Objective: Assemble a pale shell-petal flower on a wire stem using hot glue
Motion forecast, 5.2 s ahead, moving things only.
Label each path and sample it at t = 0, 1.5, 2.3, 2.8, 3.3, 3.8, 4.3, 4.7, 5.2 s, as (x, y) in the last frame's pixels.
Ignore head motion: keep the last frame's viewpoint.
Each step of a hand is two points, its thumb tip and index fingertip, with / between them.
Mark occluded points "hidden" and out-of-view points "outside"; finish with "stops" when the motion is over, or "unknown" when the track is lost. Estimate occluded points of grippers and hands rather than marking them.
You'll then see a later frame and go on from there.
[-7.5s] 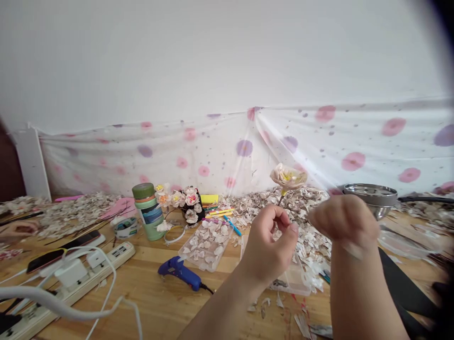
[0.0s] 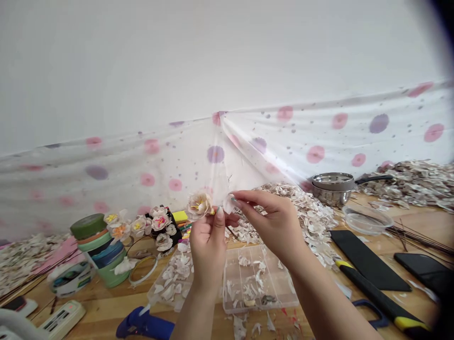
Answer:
pale shell-petal flower on wire stem: (199, 205) (216, 210) (206, 213) (217, 217) (218, 219) (219, 220) (221, 221) (228, 220) (234, 216)
small white shell petal: (229, 203) (233, 205) (230, 218) (239, 234) (240, 242) (241, 242) (242, 240) (245, 235) (244, 219)
left hand: (223, 207)/(228, 215) (226, 215)/(231, 221) (228, 224)/(229, 240) (238, 235)/(235, 244) (238, 241)/(240, 251) (237, 244)/(237, 252) (243, 245)/(232, 264) (244, 239)/(239, 249) (245, 230)/(241, 242)
right hand: (238, 202)/(229, 197) (242, 211)/(230, 199) (244, 218)/(234, 216) (249, 233)/(245, 236) (252, 249)/(248, 244) (249, 247)/(250, 240) (251, 244)/(254, 241) (250, 235)/(251, 233) (249, 216)/(250, 210)

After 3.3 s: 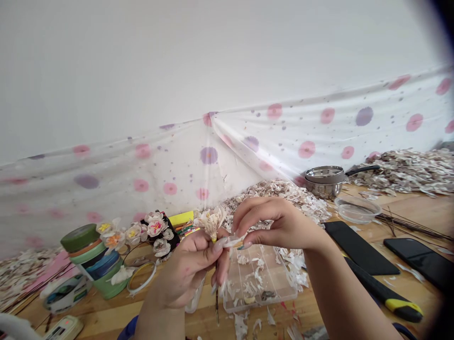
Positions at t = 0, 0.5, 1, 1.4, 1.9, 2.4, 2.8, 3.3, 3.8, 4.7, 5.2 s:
pale shell-petal flower on wire stem: (211, 221) (211, 222) (213, 222) (220, 221) (227, 216) (224, 217) (221, 214) (224, 214) (218, 213) (206, 214) (206, 212)
small white shell petal: (233, 242) (234, 242) (235, 240) (237, 235) (236, 219) (231, 220) (227, 216) (229, 215) (226, 213) (212, 218) (212, 215)
left hand: (230, 241)/(234, 251) (230, 244)/(231, 251) (235, 245)/(226, 263) (237, 238)/(234, 248) (239, 229)/(236, 241) (231, 229)/(236, 232) (231, 224)/(233, 232) (228, 222)/(233, 246) (211, 223)/(219, 234) (196, 227)/(202, 226) (200, 224)/(206, 224)
right hand: (244, 248)/(240, 243) (242, 246)/(243, 239) (243, 243)/(246, 240) (242, 234)/(242, 232) (242, 215)/(242, 210) (234, 216)/(235, 214) (232, 211)/(233, 211) (233, 209)/(232, 209) (232, 206)/(230, 205) (217, 211)/(219, 206) (218, 209)/(220, 205)

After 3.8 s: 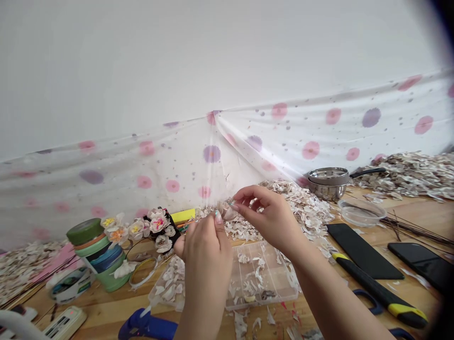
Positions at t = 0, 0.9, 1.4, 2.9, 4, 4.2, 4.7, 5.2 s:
pale shell-petal flower on wire stem: (221, 211) (208, 212) (209, 210) (210, 210) (213, 211) (215, 214) (216, 248) hidden
small white shell petal: (228, 212) (215, 216) (215, 213) (217, 214) (214, 211) (239, 208) (235, 226) (230, 252)
left hand: (213, 221)/(221, 232) (199, 224)/(204, 224) (203, 221)/(208, 221) (207, 217)/(207, 214) (205, 209)/(211, 219) (211, 211)/(211, 216) (219, 225)/(224, 243) unknown
right hand: (235, 205)/(233, 203) (220, 209)/(222, 204) (221, 207)/(223, 203) (224, 208)/(225, 203) (225, 210)/(229, 199) (240, 199)/(242, 194) (232, 213)/(229, 208) (227, 239)/(221, 250)

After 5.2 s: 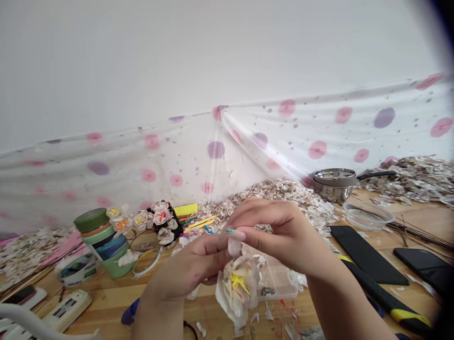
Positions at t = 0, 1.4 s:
small white shell petal: (234, 246) (256, 189)
right hand: (232, 233)/(225, 244) (261, 184)/(261, 176)

